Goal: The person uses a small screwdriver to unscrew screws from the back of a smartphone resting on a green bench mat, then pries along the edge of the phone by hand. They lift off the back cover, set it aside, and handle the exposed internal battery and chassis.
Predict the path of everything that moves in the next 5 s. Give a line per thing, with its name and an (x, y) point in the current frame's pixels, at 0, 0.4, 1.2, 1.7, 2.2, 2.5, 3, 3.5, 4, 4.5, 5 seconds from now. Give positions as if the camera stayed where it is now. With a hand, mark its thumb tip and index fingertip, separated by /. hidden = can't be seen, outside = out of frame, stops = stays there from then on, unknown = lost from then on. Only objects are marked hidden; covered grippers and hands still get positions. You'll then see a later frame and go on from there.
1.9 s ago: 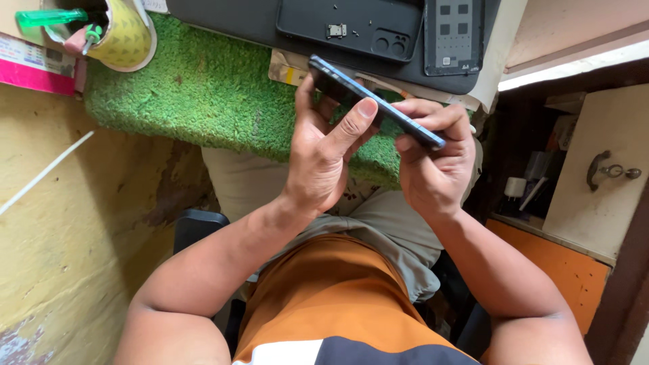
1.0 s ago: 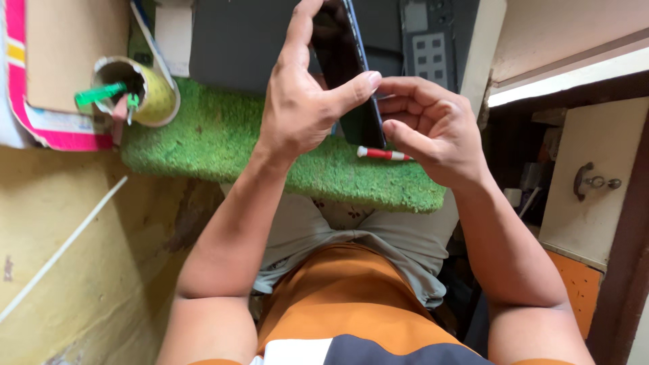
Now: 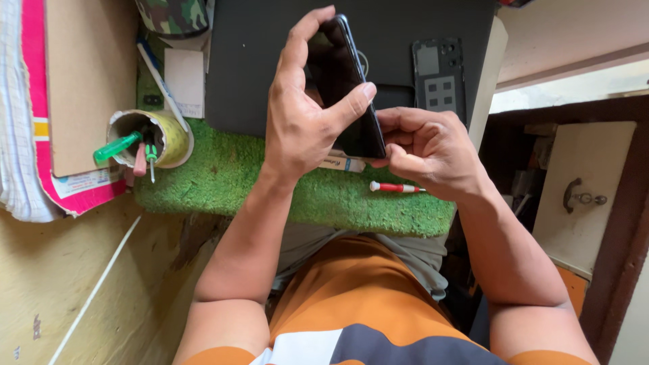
black smartphone with exposed internals: (346, 86) (342, 83) (341, 76) (339, 85) (344, 109) (342, 109) (335, 108) (346, 123) (333, 124) (335, 127) (339, 118)
left hand: (370, 90)/(329, 22) (367, 88)/(325, 20) (349, 68)/(309, 13) (336, 69)/(302, 18) (329, 83)/(313, 48) (318, 86)/(306, 55) (310, 87)/(300, 54) (322, 108)/(305, 68) (324, 117)/(279, 66) (330, 123)/(278, 70) (333, 116)/(280, 59)
right hand: (389, 150)/(366, 121) (392, 155)/(371, 118) (377, 148)/(373, 100) (370, 152)/(371, 107) (378, 162)/(378, 119) (376, 167)/(373, 130) (374, 159)/(377, 129) (367, 151)/(378, 128) (394, 176)/(372, 139) (393, 164)/(368, 138) (396, 148)/(380, 129)

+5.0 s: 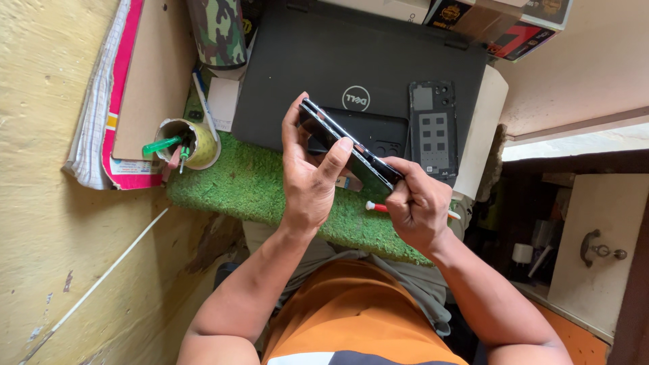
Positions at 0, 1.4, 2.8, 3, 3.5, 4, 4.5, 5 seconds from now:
black smartphone with exposed internals: (350, 147) (334, 155) (336, 169) (340, 176) (344, 178) stops
small red and white screwdriver: (383, 208) hidden (410, 209) (464, 210) (434, 208) (428, 216) (421, 221) (425, 216)
left hand: (343, 143)/(306, 96) (339, 195)/(310, 96) (328, 219)/(319, 104) (333, 229)/(327, 110) (339, 232)/(332, 112) stops
right hand: (402, 178)/(387, 160) (371, 203)/(385, 197) (413, 218)/(417, 208) (466, 217)/(493, 191) (429, 223)/(472, 182) (426, 228)/(463, 198) (430, 229)/(447, 201) (437, 225)/(450, 187)

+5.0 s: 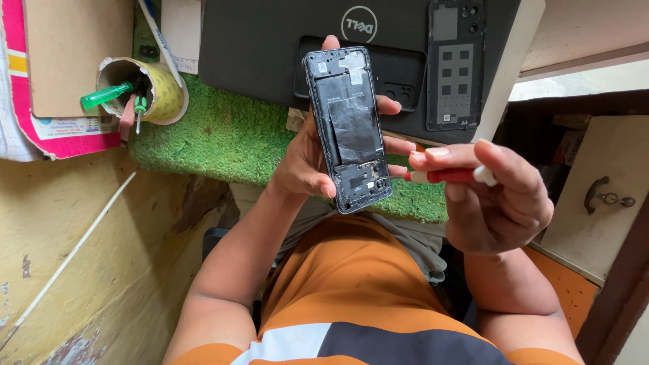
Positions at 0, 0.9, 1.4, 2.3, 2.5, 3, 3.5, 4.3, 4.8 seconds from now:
black smartphone with exposed internals: (347, 130) (341, 125) (345, 128) (343, 130) (342, 129) (339, 127) (332, 123) (362, 168) (361, 173)
small red and white screwdriver: (443, 176) (429, 179) (438, 178) (446, 166) (444, 153) (457, 153) (481, 129) (431, 179) (490, 173)
left hand: (339, 192)/(325, 48) (336, 186)/(322, 46) (333, 190)/(331, 50) (324, 195)/(361, 84) (327, 193)/(361, 81) (319, 192)/(369, 103) (356, 192)/(313, 54) (344, 190)/(308, 132) (380, 214)/(386, 165)
right hand: (456, 186)/(478, 140) (432, 186)/(458, 164) (435, 190)/(483, 161) (457, 174)/(493, 137) (453, 149)/(489, 115) (474, 152)/(510, 109) (476, 141)/(479, 107) (390, 203)/(411, 147) (483, 180)/(519, 143)

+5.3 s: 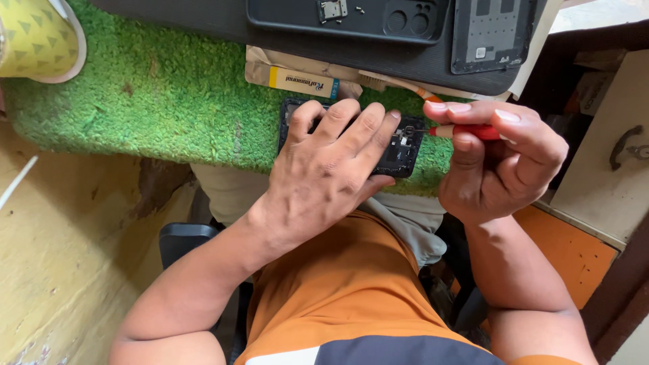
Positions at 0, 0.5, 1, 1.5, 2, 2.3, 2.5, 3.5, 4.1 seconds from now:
small red and white screwdriver: (464, 132) (445, 144) (455, 148) (467, 152) (458, 141) (439, 140) (452, 141) (454, 140) (459, 135)
left hand: (384, 181)/(393, 117) (389, 181)/(394, 117) (388, 179)/(395, 120) (391, 177)/(397, 118) (391, 177)/(397, 117) (390, 176)/(396, 115) (390, 176)/(397, 115) (390, 176)/(397, 115) (388, 173)/(397, 131)
right hand: (465, 131)/(503, 117) (430, 147)/(477, 135) (460, 161)/(481, 142) (452, 146)/(474, 134) (456, 140)/(480, 119) (449, 152)/(468, 131) (444, 141)/(476, 128) (448, 131)/(494, 110) (454, 134)/(493, 103)

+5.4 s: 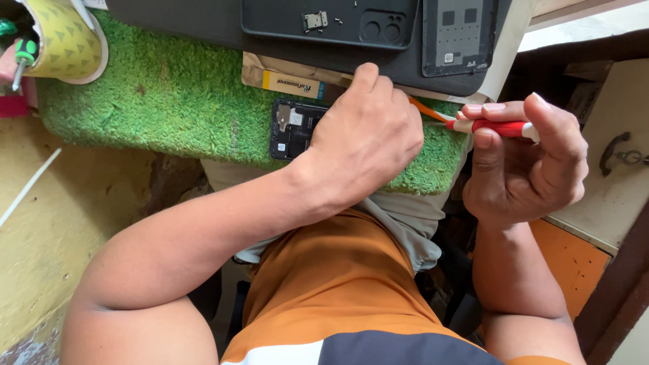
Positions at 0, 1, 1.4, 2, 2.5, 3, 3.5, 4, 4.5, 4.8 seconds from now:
small red and white screwdriver: (487, 128) (461, 108) (407, 131) (413, 138) (417, 141) (416, 146) (427, 131) (431, 148) (412, 145) (393, 140)
right hand: (484, 132)/(534, 101) (445, 117)/(456, 77) (373, 162)/(382, 90) (378, 170)/(388, 111) (382, 162)/(393, 117) (382, 165)/(390, 116) (395, 136)/(400, 110) (381, 158)/(393, 107) (370, 179)/(374, 103) (363, 182)/(369, 106)

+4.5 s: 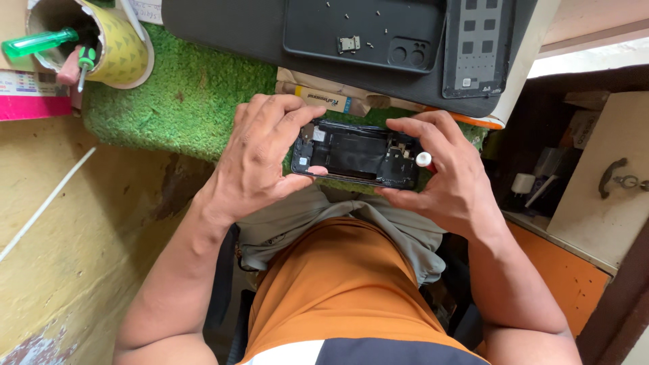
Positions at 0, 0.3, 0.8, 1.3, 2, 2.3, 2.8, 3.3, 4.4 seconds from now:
black smartphone with exposed internals: (355, 154) (357, 156) (354, 150) (355, 152) (345, 155) (349, 157) (356, 166) (359, 168) (366, 159)
small red and white screwdriver: (426, 161) (408, 155) (391, 144) (386, 145) (356, 127) (364, 122) (363, 129) (356, 128) (384, 115)
left hand: (323, 177)/(320, 108) (325, 177)/(324, 108) (332, 178)/(319, 92) (335, 180)/(321, 94) (334, 175)/(316, 98) (337, 174)/(322, 108) (342, 173)/(320, 131) (349, 174)/(324, 139) (348, 175)/(330, 106)
right hand: (384, 191)/(392, 120) (377, 193)/(387, 123) (355, 189)/(393, 124) (362, 185)/(380, 123) (338, 143)/(344, 111) (352, 130)/(355, 117) (355, 149)/(361, 119) (349, 145)/(353, 116) (358, 128)/(362, 108)

